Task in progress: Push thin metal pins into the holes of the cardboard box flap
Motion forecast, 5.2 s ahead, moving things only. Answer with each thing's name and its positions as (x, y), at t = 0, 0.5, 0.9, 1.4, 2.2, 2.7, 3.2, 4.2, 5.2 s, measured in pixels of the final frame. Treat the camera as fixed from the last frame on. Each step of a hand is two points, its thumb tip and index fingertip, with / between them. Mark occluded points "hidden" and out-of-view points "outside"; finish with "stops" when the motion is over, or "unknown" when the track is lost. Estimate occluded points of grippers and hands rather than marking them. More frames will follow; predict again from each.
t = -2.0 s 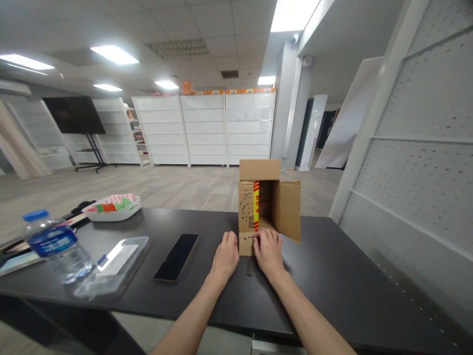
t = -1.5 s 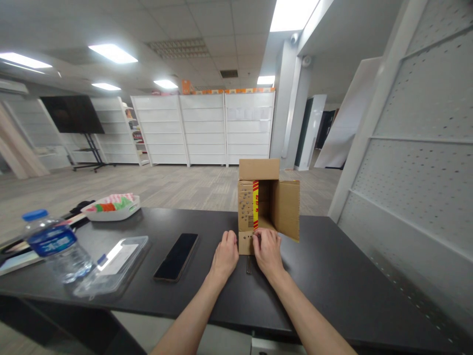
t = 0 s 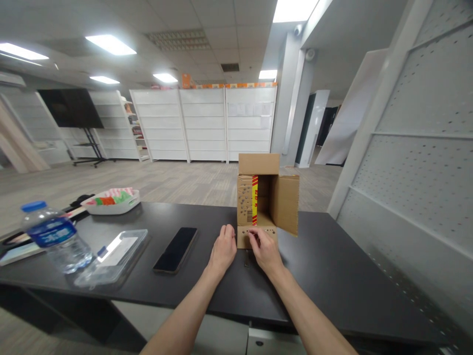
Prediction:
thin dark metal pin: (248, 232) (250, 234) (250, 234) (249, 237) (249, 258) (248, 260) (247, 260) hidden (247, 256)
right hand: (251, 234)/(247, 234) (251, 235)/(250, 237) (251, 237)/(251, 238) (252, 237)/(250, 240) (254, 265)/(251, 270) (253, 270)/(249, 274) (252, 270)/(248, 273) (248, 269)/(241, 267) (249, 266)/(243, 267)

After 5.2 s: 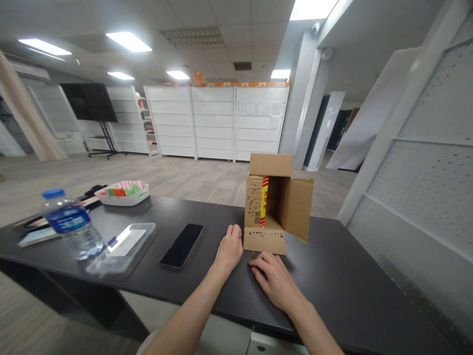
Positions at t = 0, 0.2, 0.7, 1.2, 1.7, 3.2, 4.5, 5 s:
right hand: (255, 269)/(249, 269) (255, 268)/(249, 267) (260, 252)/(256, 250) (267, 236)/(263, 231) (266, 237)/(263, 231) (266, 235)/(263, 233) (264, 234)/(260, 232) (264, 237)/(259, 235)

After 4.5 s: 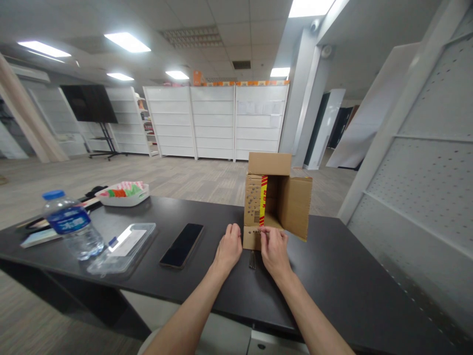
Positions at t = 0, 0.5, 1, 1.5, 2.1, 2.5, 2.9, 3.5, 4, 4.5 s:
thin dark metal pin: (261, 230) (260, 231) (259, 237) (257, 241) (257, 246) (256, 250) (257, 260) stops
right hand: (264, 233)/(259, 231) (263, 236)/(258, 234) (261, 238)/(259, 237) (258, 242)/(256, 244) (258, 245)/(257, 249) (260, 249)/(257, 252) (264, 261)/(257, 262) (260, 271)/(255, 275) stops

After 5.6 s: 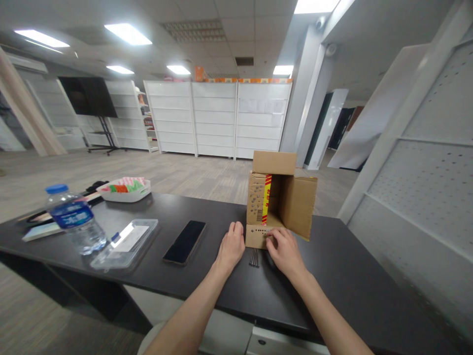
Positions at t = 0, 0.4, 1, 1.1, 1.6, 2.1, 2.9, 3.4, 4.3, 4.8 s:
thin dark metal pin: hidden hidden hidden hidden (265, 229) (264, 230) (265, 234) (264, 252) (259, 258) (258, 257)
right hand: (270, 239)/(266, 238) (270, 234)/(267, 231) (269, 232)/(267, 231) (270, 231)/(267, 231) (269, 232)/(266, 231) (267, 233)/(262, 231) (266, 236)/(265, 237) (267, 259)/(266, 263) (265, 270)/(261, 273) (265, 269)/(259, 273)

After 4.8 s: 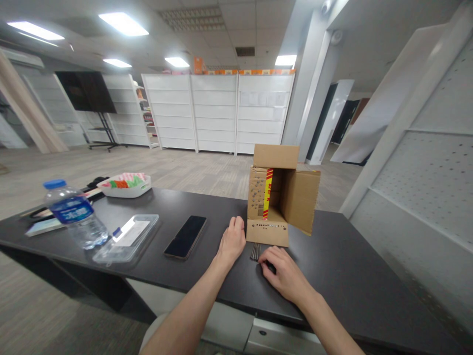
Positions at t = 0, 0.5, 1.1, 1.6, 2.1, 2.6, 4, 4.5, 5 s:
right hand: (266, 263)/(260, 267) (264, 263)/(258, 261) (264, 261)/(259, 260) (270, 247)/(266, 246) (273, 228)/(269, 226) (273, 227)/(270, 227) (273, 225)/(271, 228) (273, 224)/(271, 227) (273, 228)/(271, 227)

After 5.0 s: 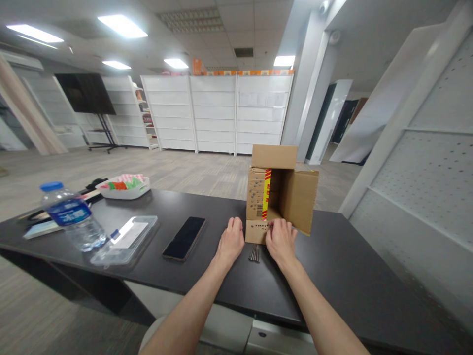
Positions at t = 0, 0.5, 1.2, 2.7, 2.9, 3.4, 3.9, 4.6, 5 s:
thin dark metal pin: hidden (268, 225) (267, 225) (263, 257) (262, 256) stops
right hand: (272, 229)/(270, 227) (272, 228)/(270, 227) (269, 226)/(270, 227) (268, 258)/(268, 262) (267, 266)/(265, 270) (265, 265)/(261, 269) (263, 262)/(260, 264) (271, 245)/(268, 245) (271, 229)/(270, 227)

